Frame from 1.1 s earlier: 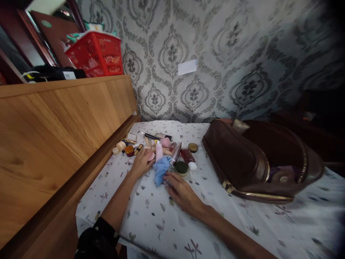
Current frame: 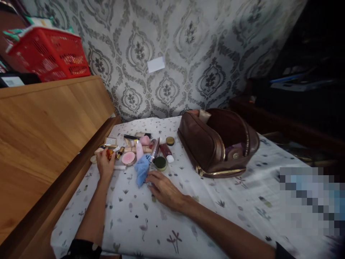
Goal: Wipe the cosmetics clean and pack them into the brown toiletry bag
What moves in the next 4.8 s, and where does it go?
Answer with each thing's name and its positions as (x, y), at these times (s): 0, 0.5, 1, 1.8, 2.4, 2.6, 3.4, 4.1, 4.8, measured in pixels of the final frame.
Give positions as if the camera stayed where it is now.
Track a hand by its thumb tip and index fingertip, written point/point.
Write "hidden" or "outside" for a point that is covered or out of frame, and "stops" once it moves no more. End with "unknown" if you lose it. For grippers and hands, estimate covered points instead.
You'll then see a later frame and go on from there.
blue cleaning cloth: (141, 170) (141, 170) (141, 170) (141, 162) (134, 156) (137, 157) (138, 170) (147, 176) (134, 182)
amber jar with gold lid: (109, 153) (126, 158) (131, 174) (131, 173) (131, 173) (131, 173) (141, 180) (153, 180) (153, 181)
left hand: (114, 153)/(109, 148) (132, 159)/(130, 154) (135, 162)/(134, 162) (139, 144)/(136, 145) (132, 134)/(132, 137) (142, 135)/(142, 137) (143, 173)/(141, 165) (155, 187)/(150, 177) (129, 184)/(129, 174)
right hand: (150, 186)/(144, 184) (150, 185)/(145, 183) (150, 186)/(146, 184) (149, 185)/(148, 183) (151, 183)/(149, 184) (151, 183)/(149, 184) (152, 180)/(148, 172) (152, 189)/(151, 163) (152, 191)/(149, 171)

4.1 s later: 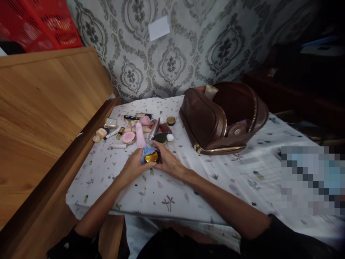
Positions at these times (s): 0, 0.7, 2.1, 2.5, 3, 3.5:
blue cleaning cloth: (147, 153) (135, 158) (142, 157) (146, 154) (151, 148) (157, 150)
amber jar with gold lid: (152, 156) (152, 157) (153, 156) (157, 156) (157, 155) (163, 141)
left hand: (154, 162)/(150, 154) (130, 160)/(130, 151) (145, 159)/(142, 151) (149, 157)/(150, 147) (152, 151)/(153, 145) (153, 157)/(160, 152)
right hand: (151, 164)/(151, 141) (151, 165)/(149, 148) (155, 165)/(150, 147) (151, 167)/(150, 147) (156, 158)/(154, 148) (164, 139)/(158, 144)

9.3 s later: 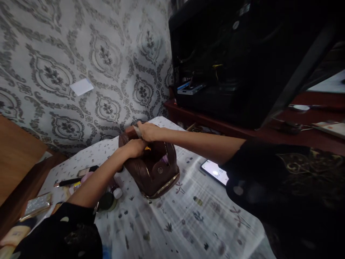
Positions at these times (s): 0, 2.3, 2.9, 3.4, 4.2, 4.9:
left hand: (145, 150)/(149, 146) (142, 132)/(145, 129) (137, 145)/(141, 142) (114, 193)/(121, 189) (107, 203)/(113, 198) (105, 202)/(111, 198)

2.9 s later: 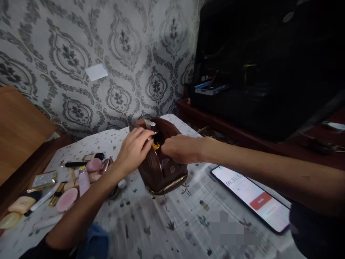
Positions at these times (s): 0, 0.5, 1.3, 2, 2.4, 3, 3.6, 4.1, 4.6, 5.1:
left hand: (151, 139)/(155, 136) (121, 182)/(128, 180) (113, 190)/(118, 187) (110, 190)/(116, 187) (69, 191)/(76, 186) (78, 200)/(85, 193) (76, 198)/(67, 187) (76, 202)/(68, 190) (71, 202)/(75, 190) (113, 195)/(113, 182)
right hand: (175, 154)/(171, 162) (182, 159)/(172, 162) (168, 150)/(168, 151) (177, 156)/(175, 159) (147, 144)/(156, 150) (105, 213)/(106, 217) (104, 208)/(101, 211) (110, 201)/(106, 200) (116, 196)/(112, 183) (118, 197)/(112, 192)

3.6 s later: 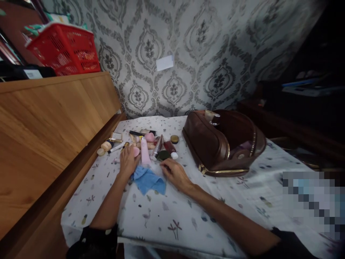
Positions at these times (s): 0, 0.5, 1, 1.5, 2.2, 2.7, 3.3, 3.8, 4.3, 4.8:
blue cleaning cloth: (149, 181) (149, 181) (149, 181) (149, 181) (149, 181) (149, 181) (149, 181) (154, 183) (169, 174) (158, 162)
pink cream jar: (150, 137) (150, 137) (150, 137) (150, 137) (150, 137) (152, 137) (156, 148) (162, 167) (162, 169) (162, 171)
jar with dark green lid: (164, 155) (164, 155) (164, 155) (165, 160) (160, 164) (160, 158) stops
left hand: (139, 154)/(134, 145) (139, 157)/(134, 148) (140, 155)/(142, 148) (168, 162)/(170, 153) (152, 156)/(155, 149) (151, 140)/(154, 133) (159, 150)/(155, 140) (151, 185)/(152, 175) (163, 171)/(167, 172) (160, 163)/(158, 163)
right hand: (163, 167)/(160, 168) (168, 164)/(164, 162) (171, 164)/(168, 154) (172, 165)/(167, 160) (161, 172)/(159, 159) (166, 168)/(164, 155) (161, 167)/(164, 152) (160, 176)/(159, 160) (161, 180)/(160, 169) (160, 180)/(162, 167)

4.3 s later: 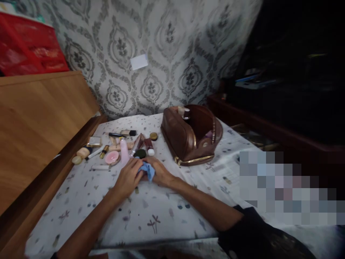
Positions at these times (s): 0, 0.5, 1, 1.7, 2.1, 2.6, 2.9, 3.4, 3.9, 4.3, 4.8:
blue cleaning cloth: (147, 170) (137, 160) (135, 159) (134, 160) (134, 166) (132, 169) (130, 168) (131, 168) (129, 168) (132, 169) (132, 166)
left hand: (141, 169)/(145, 169) (138, 161)/(138, 162) (138, 164)/(135, 170) (140, 170)/(135, 172) (138, 166)/(132, 175) (140, 179)/(139, 159) (130, 172)/(136, 166) (133, 173)/(134, 171) (135, 170)/(134, 168) (137, 172)/(135, 171) (138, 168)/(134, 167)
right hand: (140, 177)/(139, 166) (140, 178)/(142, 165) (141, 177)/(140, 162) (145, 175)/(142, 161) (144, 175)/(141, 158) (142, 175)/(135, 166) (143, 174)/(137, 162) (140, 176)/(139, 164) (143, 177)/(138, 161) (143, 177)/(144, 163) (143, 173)/(143, 162)

